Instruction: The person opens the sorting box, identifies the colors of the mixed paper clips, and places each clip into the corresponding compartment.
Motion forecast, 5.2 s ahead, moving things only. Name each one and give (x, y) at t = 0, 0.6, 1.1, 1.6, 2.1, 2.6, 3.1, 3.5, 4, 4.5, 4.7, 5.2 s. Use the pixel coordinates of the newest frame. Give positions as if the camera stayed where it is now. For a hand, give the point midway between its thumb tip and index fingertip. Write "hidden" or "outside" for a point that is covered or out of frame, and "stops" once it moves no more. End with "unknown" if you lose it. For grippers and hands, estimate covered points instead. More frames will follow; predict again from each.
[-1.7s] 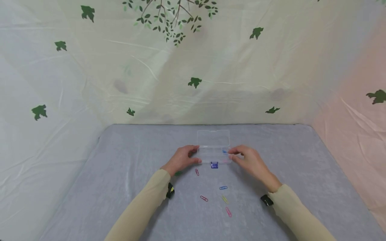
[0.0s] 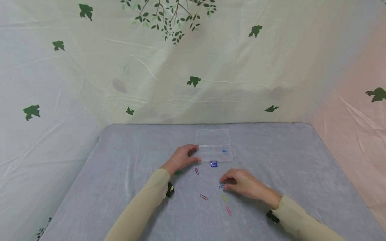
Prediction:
blue paper clip: (223, 187) (223, 187) (223, 187) (225, 184) (228, 177) (228, 164) (227, 155) (227, 149) (226, 144) (225, 142) (226, 143) (225, 148)
right hand: (223, 185) (222, 187) (224, 188) (227, 182) (230, 177) (231, 166) (230, 156) (230, 151) (229, 145) (228, 143) (228, 144) (227, 146)

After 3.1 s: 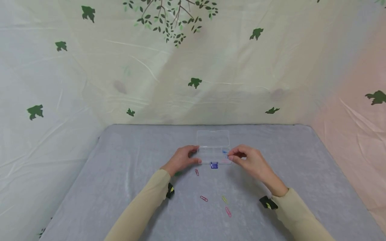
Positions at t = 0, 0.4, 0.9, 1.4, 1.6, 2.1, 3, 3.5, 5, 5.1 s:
blue paper clip: (227, 156) (227, 151) (227, 145) (226, 143) (226, 144) (226, 149) hidden hidden hidden hidden
left hand: (200, 154) (200, 154) (200, 154) (200, 154) (201, 154) (200, 154) (200, 154) (200, 153) (176, 172) (176, 173)
right hand: (230, 158) (230, 152) (229, 146) (228, 144) (228, 145) (228, 147) (229, 151) stops

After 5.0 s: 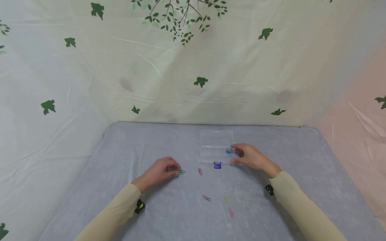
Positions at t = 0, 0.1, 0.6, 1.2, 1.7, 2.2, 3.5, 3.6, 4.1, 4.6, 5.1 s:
green paper clip: (181, 174) (181, 174) (180, 174) (179, 174) (179, 171) (188, 165) (220, 149) stops
left hand: (180, 171) (180, 172) (179, 174) (179, 175) (179, 173) (188, 166) (219, 150) (220, 149) stops

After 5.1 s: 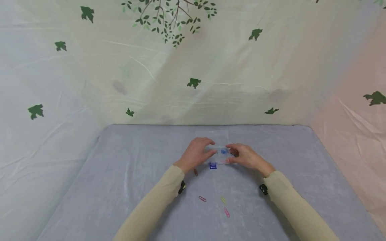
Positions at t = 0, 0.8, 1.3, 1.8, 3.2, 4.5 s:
green paper clip: (177, 174) (177, 174) (177, 174) (177, 174) (178, 175) (192, 162)
left hand: (216, 148) (199, 153) (190, 160) (183, 163) (178, 175) (192, 163)

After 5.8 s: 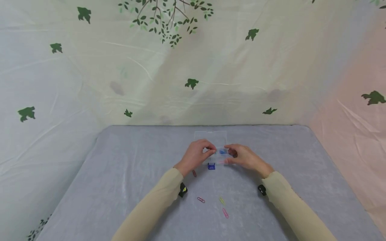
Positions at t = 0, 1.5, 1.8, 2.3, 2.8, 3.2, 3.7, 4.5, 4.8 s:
left hand: (216, 151) (216, 148) (213, 148) (208, 157) (207, 171) (206, 183) (205, 194) (204, 200) (203, 201)

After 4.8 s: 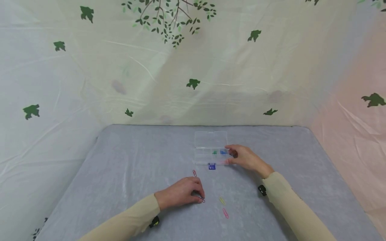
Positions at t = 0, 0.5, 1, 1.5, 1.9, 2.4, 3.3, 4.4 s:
red paper clip: (201, 199) (202, 201) (202, 192) (203, 179) (204, 170) (206, 160) (206, 156) (205, 159)
left hand: (204, 201) (203, 201) (202, 191) (203, 179) (204, 171) (205, 160) stops

